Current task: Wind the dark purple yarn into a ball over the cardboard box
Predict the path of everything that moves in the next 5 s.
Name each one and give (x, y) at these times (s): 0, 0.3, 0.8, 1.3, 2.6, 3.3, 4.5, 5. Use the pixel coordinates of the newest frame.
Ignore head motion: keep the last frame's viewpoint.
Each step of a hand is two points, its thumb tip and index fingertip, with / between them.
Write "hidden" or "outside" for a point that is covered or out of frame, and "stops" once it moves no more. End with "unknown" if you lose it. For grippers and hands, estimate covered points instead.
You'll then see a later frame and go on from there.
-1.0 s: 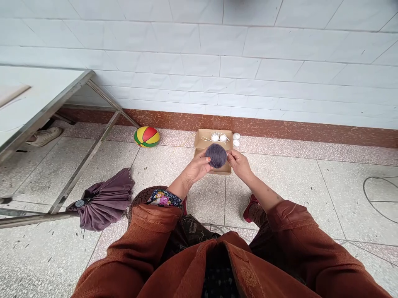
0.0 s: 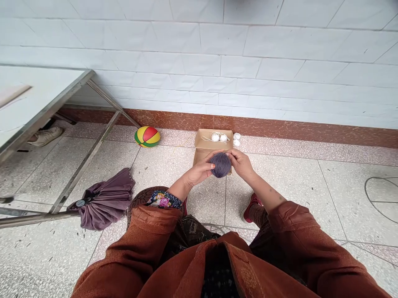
dark purple yarn ball: (220, 165) (212, 153) (213, 158) (215, 159) (210, 152) (220, 166) (211, 157) (216, 160)
left hand: (216, 166)/(224, 152) (210, 157)/(213, 144) (216, 163)/(216, 152) (212, 164)/(219, 149) (208, 157)/(211, 142) (218, 167)/(225, 156) (212, 160)/(212, 147) (209, 162)/(220, 153)
right hand: (226, 153)/(224, 158) (219, 163)/(218, 165) (220, 162)/(219, 165) (224, 155)/(222, 159) (219, 161)/(217, 164) (224, 153)/(225, 157) (223, 155)/(221, 159) (222, 157)/(218, 160)

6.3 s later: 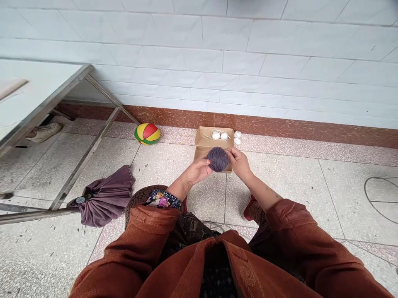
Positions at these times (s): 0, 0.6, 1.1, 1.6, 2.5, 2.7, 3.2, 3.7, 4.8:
dark purple yarn ball: (218, 159) (207, 149) (219, 159) (220, 158) (218, 163) (222, 166) (215, 150) (221, 154) (205, 157)
left hand: (212, 162)/(221, 153) (208, 152)/(207, 139) (216, 161)/(222, 149) (213, 163)/(223, 153) (217, 165)/(221, 156) (216, 166)/(224, 156) (213, 154)/(215, 142) (223, 157)/(223, 147) (204, 161)/(205, 146)
right hand: (224, 151)/(223, 156) (213, 168)/(212, 170) (229, 149)/(230, 154) (218, 164)/(218, 168) (221, 157)/(222, 160) (227, 150)/(227, 153) (224, 158)/(222, 160) (229, 157)/(226, 159) (211, 172)/(210, 172)

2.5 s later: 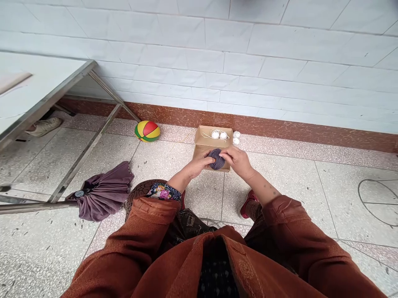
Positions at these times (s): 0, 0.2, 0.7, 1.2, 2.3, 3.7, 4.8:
dark purple yarn ball: (216, 159) (220, 162) (214, 146) (219, 151) (204, 153) (202, 145) (211, 154)
left hand: (216, 161)/(219, 153) (214, 162)/(223, 152) (212, 150)/(213, 139) (221, 154)/(221, 145) (203, 156)/(204, 143) (200, 145)/(203, 137) (213, 156)/(213, 148)
right hand: (219, 153)/(220, 156) (225, 147)/(225, 151) (222, 155)/(220, 157) (227, 153)/(224, 155) (209, 167)/(208, 167) (204, 155)/(206, 157) (214, 146)/(213, 147)

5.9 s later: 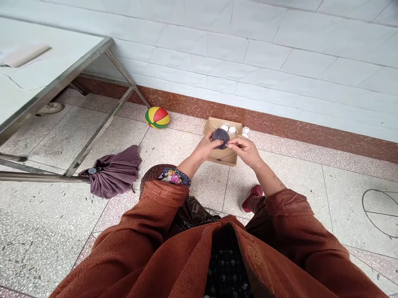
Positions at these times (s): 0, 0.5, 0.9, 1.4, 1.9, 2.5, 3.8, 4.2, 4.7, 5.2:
dark purple yarn ball: (220, 139) (230, 148) (224, 136) (223, 144) (230, 143) (230, 139) (236, 145) (241, 142) (230, 131) (233, 142)
left hand: (223, 142)/(222, 133) (224, 149)/(233, 137) (223, 140)/(225, 128) (226, 147)/(226, 136) (226, 142)/(233, 132) (233, 142)/(231, 129) (238, 148)/(236, 139) (237, 144)/(242, 132) (233, 136)/(228, 127) (238, 146)/(234, 136)
right hand: (227, 145)/(226, 147) (236, 133)/(235, 138) (231, 140)/(229, 143) (234, 139)/(232, 142) (244, 131)/(242, 136) (240, 130)/(237, 134) (239, 132)/(240, 137) (244, 132)/(244, 138) (237, 138)/(237, 143) (244, 136)/(241, 141)

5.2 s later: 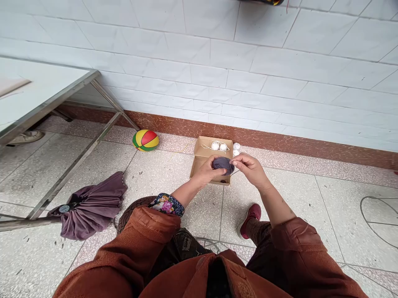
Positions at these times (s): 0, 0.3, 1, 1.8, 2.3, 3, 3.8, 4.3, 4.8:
dark purple yarn ball: (223, 166) (228, 168) (220, 163) (214, 157) (224, 170) (221, 160) (228, 172) (229, 174) (219, 160)
left hand: (228, 171)/(224, 160) (229, 174)/(228, 161) (225, 170)/(220, 158) (216, 157)/(212, 153) (226, 170)/(225, 164) (219, 161)/(220, 153) (227, 172)/(230, 166) (227, 175)/(229, 168) (217, 160)/(215, 155)
right hand: (232, 162)/(230, 166) (233, 157)/(234, 161) (229, 165)/(227, 168) (218, 172)/(218, 176) (229, 159)/(228, 164) (227, 166)/(226, 170) (229, 160)/(230, 164) (230, 159)/(233, 164) (224, 169)/(224, 173)

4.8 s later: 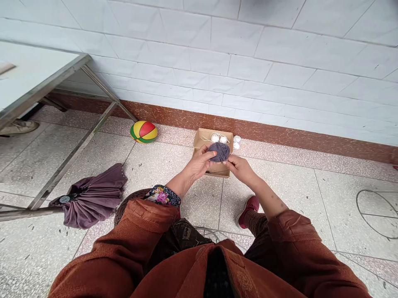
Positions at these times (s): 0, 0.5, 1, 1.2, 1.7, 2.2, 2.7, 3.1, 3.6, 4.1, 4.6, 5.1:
dark purple yarn ball: (219, 152) (223, 164) (223, 156) (218, 149) (222, 164) (217, 146) (222, 164) (221, 152) (219, 160) (220, 151) (219, 161) (221, 155)
left hand: (217, 152)/(215, 147) (224, 164)/(223, 159) (217, 154)/(221, 149) (215, 150)/(216, 144) (223, 165)/(224, 158) (212, 147)/(215, 143) (223, 166)/(223, 159) (216, 152)/(220, 146) (221, 160)/(220, 154) (216, 151)/(221, 145) (221, 162)/(223, 155) (217, 155)/(222, 148)
right hand: (224, 162)/(224, 166) (229, 156)/(229, 160) (227, 159)/(225, 161) (222, 163)/(220, 166) (228, 158)/(228, 161) (223, 160)/(223, 164) (232, 154)/(231, 158) (226, 159)/(225, 164) (231, 155)/(229, 159) (223, 160)/(224, 165) (231, 155)/(230, 159) (226, 159)/(226, 164)

